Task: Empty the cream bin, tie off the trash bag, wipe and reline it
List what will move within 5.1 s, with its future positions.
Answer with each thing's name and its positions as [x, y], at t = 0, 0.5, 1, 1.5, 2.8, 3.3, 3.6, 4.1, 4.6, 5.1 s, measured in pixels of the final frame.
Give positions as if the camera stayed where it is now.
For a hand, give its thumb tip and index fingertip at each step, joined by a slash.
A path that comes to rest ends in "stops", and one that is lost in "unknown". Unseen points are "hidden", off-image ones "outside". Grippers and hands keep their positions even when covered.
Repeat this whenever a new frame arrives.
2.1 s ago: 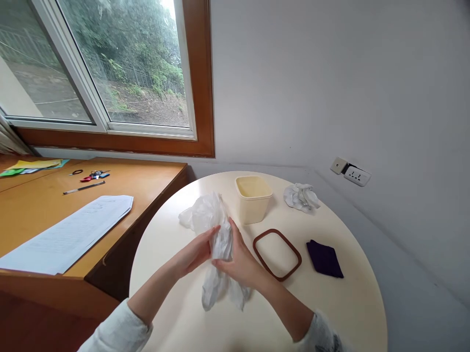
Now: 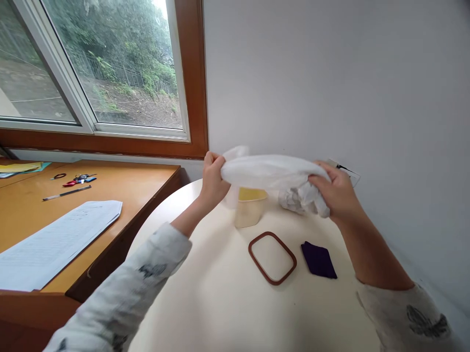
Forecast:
translucent white trash bag: [266, 172] [280, 172] [266, 171] [253, 176] [263, 188] [265, 176] [261, 176] [255, 201] [256, 200] [251, 200]
left hand: [226, 174]/[224, 175] [249, 184]/[254, 178] [258, 196]/[263, 176] [243, 190]/[242, 187] [244, 197]/[247, 189] [243, 163]/[242, 168] [222, 151]/[222, 152] [209, 197]/[214, 187] [247, 213]/[238, 187] [232, 189]/[230, 195]
right hand: [306, 178]/[302, 178] [302, 171]/[299, 162] [280, 168]/[272, 165] [266, 169]/[262, 168] [277, 196]/[267, 189] [284, 170]/[279, 162] [306, 178]/[305, 180] [299, 219]/[289, 205] [271, 182]/[269, 187] [259, 178]/[258, 181]

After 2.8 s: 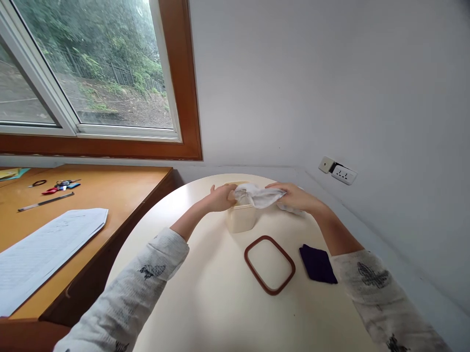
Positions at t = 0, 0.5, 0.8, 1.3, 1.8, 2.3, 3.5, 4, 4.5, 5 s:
cream plastic bin: [242, 212] [242, 212] [242, 212] [242, 212] [242, 212] [242, 212] [235, 229] stops
translucent white trash bag: [256, 195] [255, 183] [250, 183] [246, 211] [247, 208] [244, 208] [238, 239] [237, 241] [235, 236] [232, 241]
left hand: [237, 202]/[241, 193] [234, 166]/[233, 172] [211, 153]/[211, 155] [197, 205]/[203, 193] [240, 221]/[231, 192] [224, 194]/[222, 201] unknown
right hand: [272, 201]/[262, 192] [279, 172]/[273, 163] [303, 180]/[302, 182] [297, 225]/[286, 210] [266, 184]/[264, 189] [254, 180]/[253, 183] [251, 207]/[253, 200] [254, 242]/[262, 229] [263, 247]/[262, 242] [234, 227]/[229, 227]

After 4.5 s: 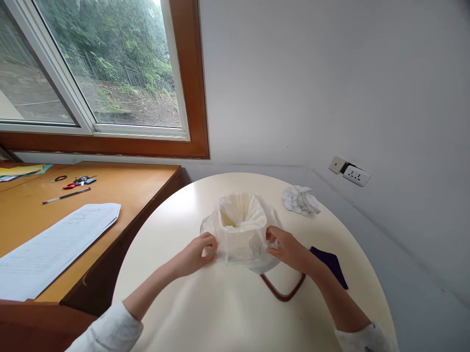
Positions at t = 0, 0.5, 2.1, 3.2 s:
cream plastic bin: [242, 228] [242, 228] [241, 238] [243, 237]
translucent white trash bag: [242, 235] [238, 240] [240, 245] [241, 247]
left hand: [216, 252]/[215, 253] [237, 207]/[235, 191] [231, 211]/[234, 213] [224, 208]/[228, 220]
right hand: [270, 247]/[269, 242] [241, 226]/[235, 226] [244, 249]/[233, 244] [259, 200]/[245, 201]

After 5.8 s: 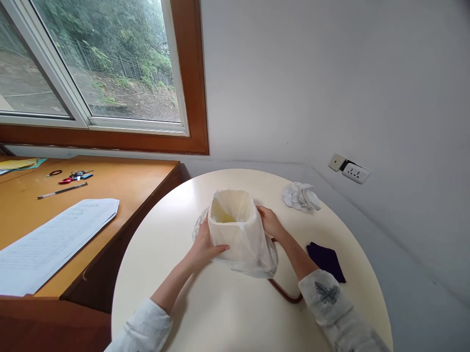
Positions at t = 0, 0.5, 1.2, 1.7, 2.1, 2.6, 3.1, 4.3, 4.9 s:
cream plastic bin: hidden hidden [234, 221] [228, 222] [228, 222] [228, 222] [228, 222] [228, 222] [226, 227]
translucent white trash bag: hidden hidden [239, 234] [234, 236] [234, 236] [230, 234] [233, 232] [230, 247] [230, 247]
brown bin rim ring: [287, 275] [288, 271] [315, 289] [259, 263] [211, 254] [189, 246] [190, 244] [225, 210] [228, 214]

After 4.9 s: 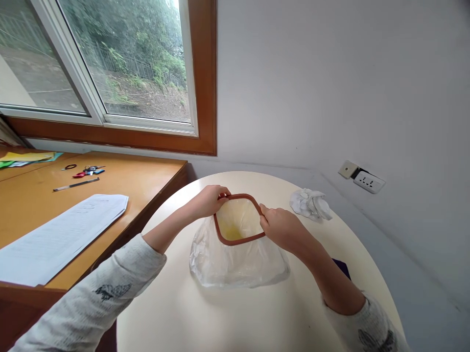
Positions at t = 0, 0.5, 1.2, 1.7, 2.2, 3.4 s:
cream plastic bin: [241, 235] [244, 234] [246, 237] [246, 241] [247, 243] [254, 257]
translucent white trash bag: [239, 252] [239, 252] [239, 252] [239, 252] [239, 252] [246, 277]
brown bin rim ring: [240, 219] [244, 220] [247, 222] [247, 223] [247, 224] [251, 231]
left hand: [229, 198]/[231, 200] [233, 198]/[236, 201] [234, 201]/[234, 207] [232, 206]/[230, 212] [231, 205]/[236, 208] [230, 224]/[226, 238]
right hand: [267, 217]/[263, 221] [272, 220]/[263, 207] [272, 222]/[264, 209] [272, 221]/[263, 207] [272, 222]/[264, 206] [293, 217]/[287, 203]

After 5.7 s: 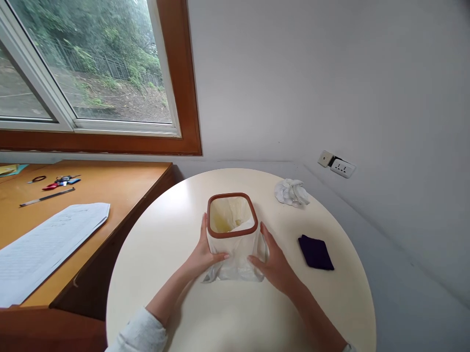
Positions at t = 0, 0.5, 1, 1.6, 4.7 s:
cream plastic bin: [233, 233] [272, 226] [304, 220] [320, 222] [316, 227]
translucent white trash bag: [234, 247] [269, 237] [300, 228] [314, 230] [310, 235]
brown bin rim ring: [232, 215] [272, 208] [304, 203] [321, 204] [321, 207]
dark purple cloth: [316, 252] [318, 252] [337, 284] [333, 290] hidden
right hand: [253, 254]/[259, 225] [322, 268]/[317, 254] [345, 307]/[335, 289] [318, 303]/[325, 289] unknown

